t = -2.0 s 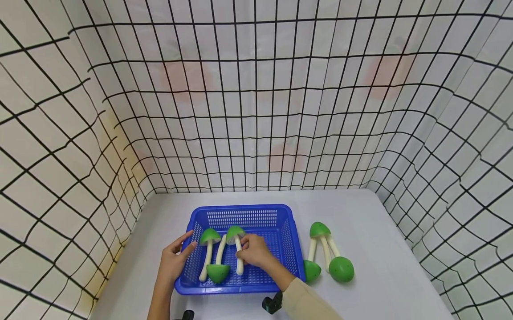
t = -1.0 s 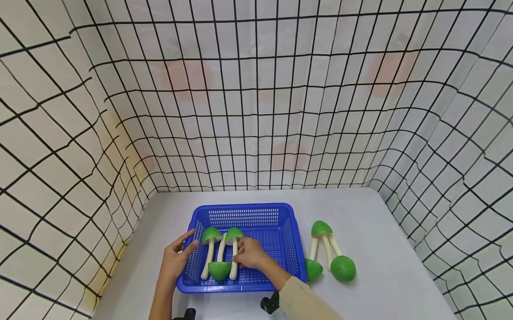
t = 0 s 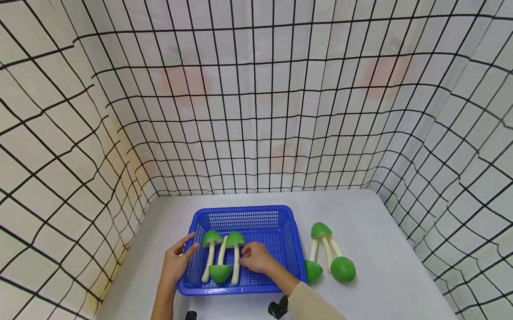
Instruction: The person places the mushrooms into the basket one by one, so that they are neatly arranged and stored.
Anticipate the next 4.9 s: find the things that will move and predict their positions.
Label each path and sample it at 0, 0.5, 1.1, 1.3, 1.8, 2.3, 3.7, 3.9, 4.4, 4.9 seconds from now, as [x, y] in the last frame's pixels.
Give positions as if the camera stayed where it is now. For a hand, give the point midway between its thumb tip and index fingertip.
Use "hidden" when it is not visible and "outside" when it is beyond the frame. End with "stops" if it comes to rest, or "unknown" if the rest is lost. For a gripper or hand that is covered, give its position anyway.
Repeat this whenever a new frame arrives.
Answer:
right hand: [244, 256] [255, 250] [267, 239] [274, 235] [295, 228] [314, 229] [340, 241] [342, 244] [341, 248] [346, 249]

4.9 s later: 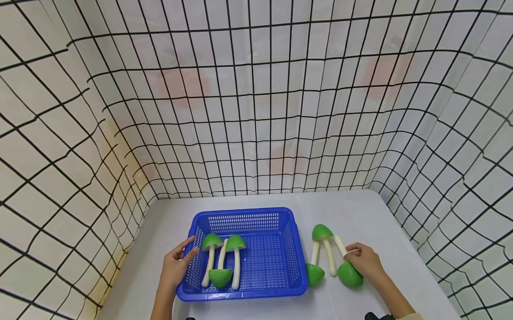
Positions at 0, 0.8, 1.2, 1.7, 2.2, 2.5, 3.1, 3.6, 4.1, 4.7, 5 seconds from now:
round-capped green toy mushroom: [347, 264] [351, 260] [351, 253] [346, 246] [338, 240] [334, 236] [323, 233] [313, 231] [301, 231] [287, 233] [280, 235]
right hand: [348, 251] [355, 246] [355, 239] [350, 232] [343, 226] [339, 223] [327, 219] [317, 218] [306, 217] [292, 219] [287, 222]

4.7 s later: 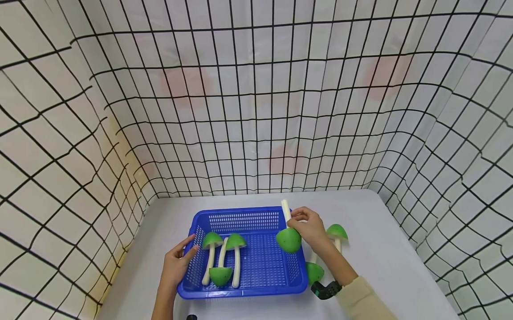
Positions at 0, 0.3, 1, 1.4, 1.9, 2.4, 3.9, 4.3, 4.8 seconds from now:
round-capped green toy mushroom: [289, 230] [283, 232] [271, 238] [267, 241] [263, 246] [258, 250] [249, 263] stops
right hand: [293, 218] [287, 221] [276, 226] [271, 230] [268, 234] [264, 238] [255, 252] stops

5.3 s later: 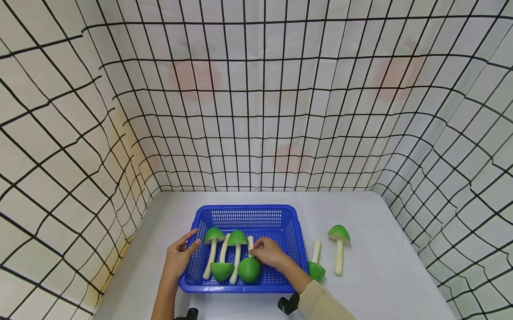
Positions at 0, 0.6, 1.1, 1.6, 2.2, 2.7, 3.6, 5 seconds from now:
right hand: [255, 249] [257, 248] [260, 245] [270, 242] [284, 233] [306, 225] [326, 230] [341, 246]

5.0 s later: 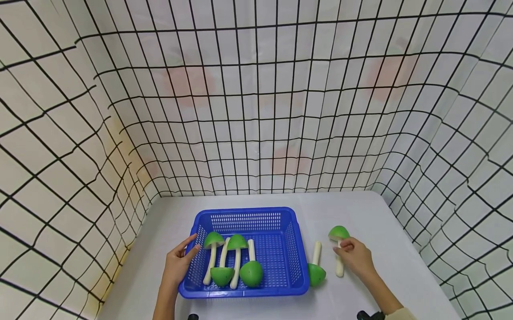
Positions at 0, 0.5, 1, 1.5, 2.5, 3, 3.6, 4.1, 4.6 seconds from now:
green-capped toy mushroom: [340, 246] [343, 246] [345, 246] [344, 245] [341, 241] [338, 236] [332, 232] [326, 230] [320, 227]
right hand: [341, 247] [346, 250] [346, 249] [347, 249] [343, 243] [339, 237] [335, 234] [328, 232] [323, 229]

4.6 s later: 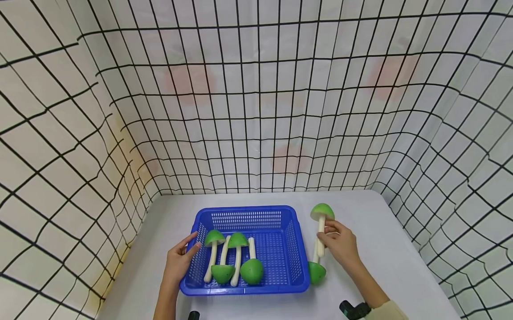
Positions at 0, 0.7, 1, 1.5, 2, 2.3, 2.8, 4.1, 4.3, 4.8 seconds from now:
green-capped toy mushroom: [321, 225] [309, 222] [306, 222] [298, 223] [291, 226] [288, 226] [282, 229] [267, 239] stops
right hand: [323, 227] [311, 224] [308, 223] [300, 225] [293, 228] [290, 229] [284, 231] [269, 242] stops

